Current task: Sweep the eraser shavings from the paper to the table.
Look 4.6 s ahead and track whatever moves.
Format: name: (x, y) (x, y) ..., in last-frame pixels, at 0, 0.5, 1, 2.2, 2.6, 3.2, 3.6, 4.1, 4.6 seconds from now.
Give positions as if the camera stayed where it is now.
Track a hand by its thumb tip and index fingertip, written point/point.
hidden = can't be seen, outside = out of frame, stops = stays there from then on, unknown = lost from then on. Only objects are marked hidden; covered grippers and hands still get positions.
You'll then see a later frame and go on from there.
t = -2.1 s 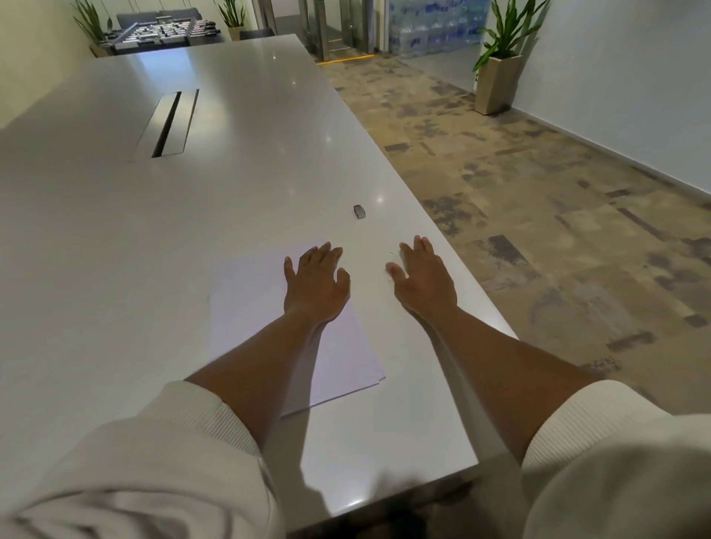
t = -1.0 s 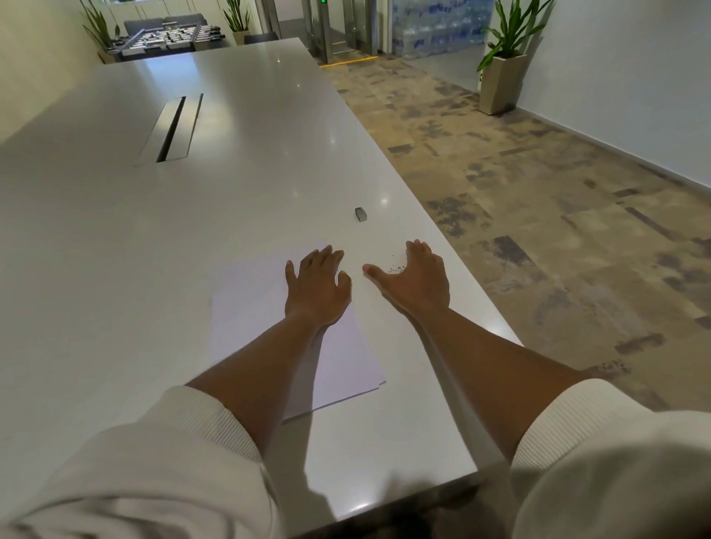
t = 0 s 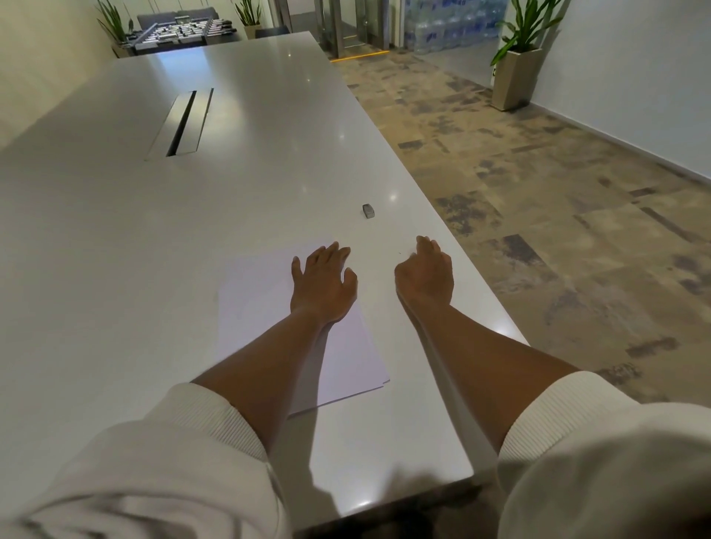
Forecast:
right hand: (415, 257)/(421, 240) (402, 253)/(401, 248) (375, 276)/(381, 255) (405, 260)/(427, 236) (418, 254)/(430, 235) (425, 249)/(430, 237) (425, 250)/(422, 241) (403, 255)/(409, 259) (424, 257)/(418, 261)

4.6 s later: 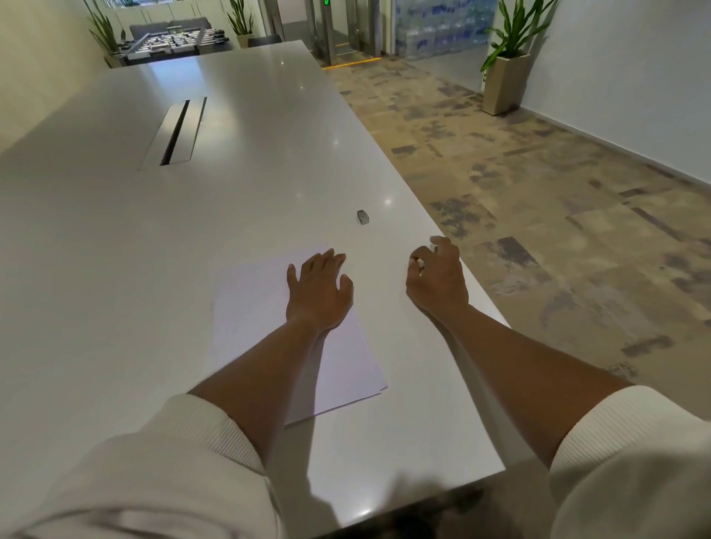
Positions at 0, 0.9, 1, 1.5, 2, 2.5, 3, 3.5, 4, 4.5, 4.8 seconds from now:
dark eraser shavings: (421, 269) (419, 270) (419, 270) hidden hidden hidden hidden (433, 263) stops
left hand: (341, 274)/(339, 254) (342, 275)/(340, 254) (341, 275)/(339, 254) (341, 275)/(339, 254) (342, 276)/(340, 254) (342, 275)/(340, 254) (342, 276)/(340, 254) (341, 275)/(339, 254) (340, 275)/(341, 254) (355, 271)/(361, 255) (358, 274)/(363, 256)
right hand: (419, 261)/(414, 266) (437, 262)/(414, 254) (441, 266)/(416, 263) (424, 260)/(418, 248) (405, 258)/(422, 243) (413, 255)/(425, 244) (418, 265)/(431, 243) (447, 253)/(435, 240) (436, 245)/(436, 241) (451, 246)/(446, 239) (452, 251)/(442, 251)

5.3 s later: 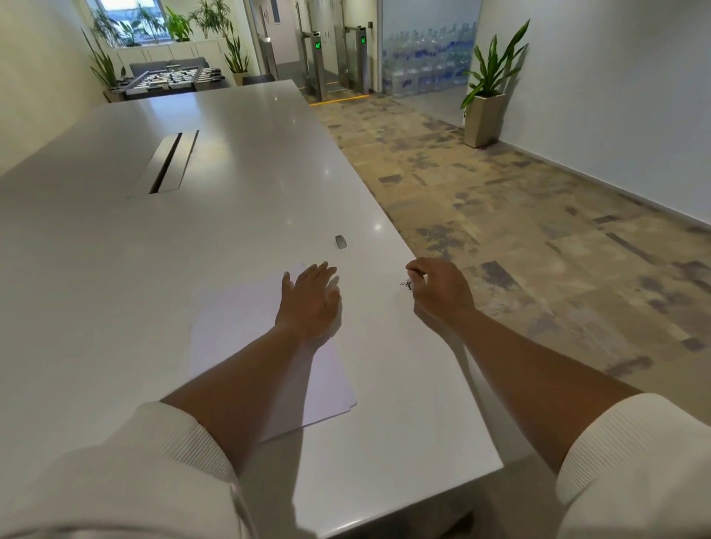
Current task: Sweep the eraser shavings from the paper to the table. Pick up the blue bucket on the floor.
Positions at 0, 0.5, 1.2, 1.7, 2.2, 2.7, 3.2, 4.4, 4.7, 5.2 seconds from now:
blue plastic bucket: hidden (479, 467) (479, 467) (479, 467) (479, 467) (479, 467) (479, 467) (458, 470) (462, 460) (496, 419)
left hand: (332, 286)/(332, 269) (353, 274)/(350, 253) (424, 275)/(407, 250) (437, 273)/(420, 249) (477, 263)/(461, 239) (525, 295)/(502, 278) (490, 376)/(474, 370) (432, 472)/(435, 474) (434, 462)/(437, 464) (459, 420)/(463, 426)
right hand: (415, 274)/(409, 276) (444, 263)/(437, 256) (496, 263)/(486, 244) (510, 262)/(501, 242) (537, 255)/(528, 234) (558, 297)/(547, 280) (535, 365)/(532, 358) (480, 453)/(477, 453) (486, 444)/(481, 441) (521, 395)/(517, 392)

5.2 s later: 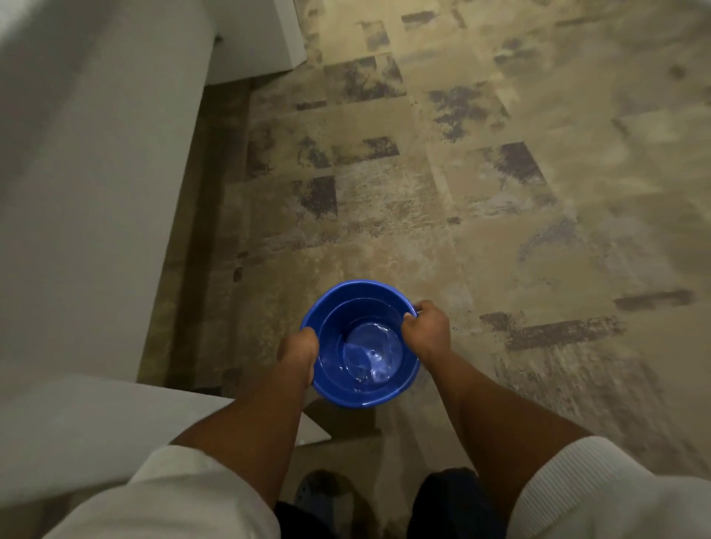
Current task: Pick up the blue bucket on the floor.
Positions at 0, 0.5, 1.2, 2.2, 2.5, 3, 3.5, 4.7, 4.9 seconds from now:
blue plastic bucket: (360, 343) (339, 232) (271, 85) (200, 79) (181, 83) (167, 91) (154, 93) (154, 86) (155, 77)
left hand: (315, 336)/(322, 343) (254, 220)/(269, 227) (157, 39)/(178, 61) outside outside outside (20, 26)/outside (40, 40)/outside (62, 20)/outside
right hand: (408, 317)/(410, 311) (415, 183)/(426, 193) (393, 9)/(385, 33) (311, 4)/(318, 28) (291, 14)/(298, 30) (266, 28)/(270, 37) (250, 32)/(256, 42) (249, 22)/(251, 30) (251, 15)/(251, 25)

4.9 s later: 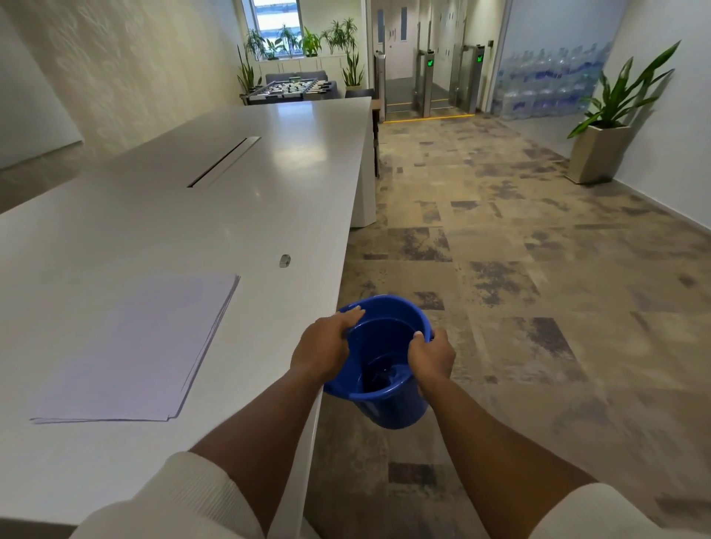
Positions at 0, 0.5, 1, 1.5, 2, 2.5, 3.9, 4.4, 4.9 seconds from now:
left hand: (352, 328)/(362, 313) (332, 328)/(310, 294) (358, 315)/(357, 310) (289, 306)/(260, 290) (356, 332)/(350, 307) (305, 302)/(273, 284) (333, 328)/(270, 302) (346, 341)/(352, 310) (350, 355)/(357, 312)
right hand: (422, 334)/(419, 333) (420, 330)/(417, 330) (426, 331)/(423, 331) (414, 331)/(410, 334) (412, 331)/(409, 332) (413, 327)/(411, 326) (408, 322)/(407, 322) (416, 331)/(414, 330) (435, 337)/(431, 336)

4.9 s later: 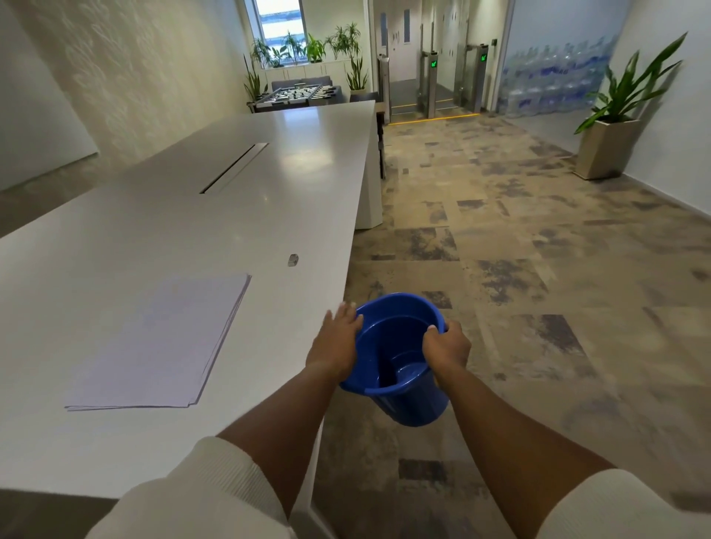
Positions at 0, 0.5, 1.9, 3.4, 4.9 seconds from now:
blue plastic bucket: (396, 353) (428, 365) (473, 419) (424, 521) (402, 523)
left hand: (356, 347)/(363, 307) (414, 337)/(401, 340) (410, 391)/(422, 409) (386, 498)/(394, 507) (377, 509)/(367, 508)
right hand: (436, 328)/(433, 327) (470, 340)/(466, 341) (524, 399)/(521, 412) (463, 515)/(458, 530) (431, 512)/(439, 518)

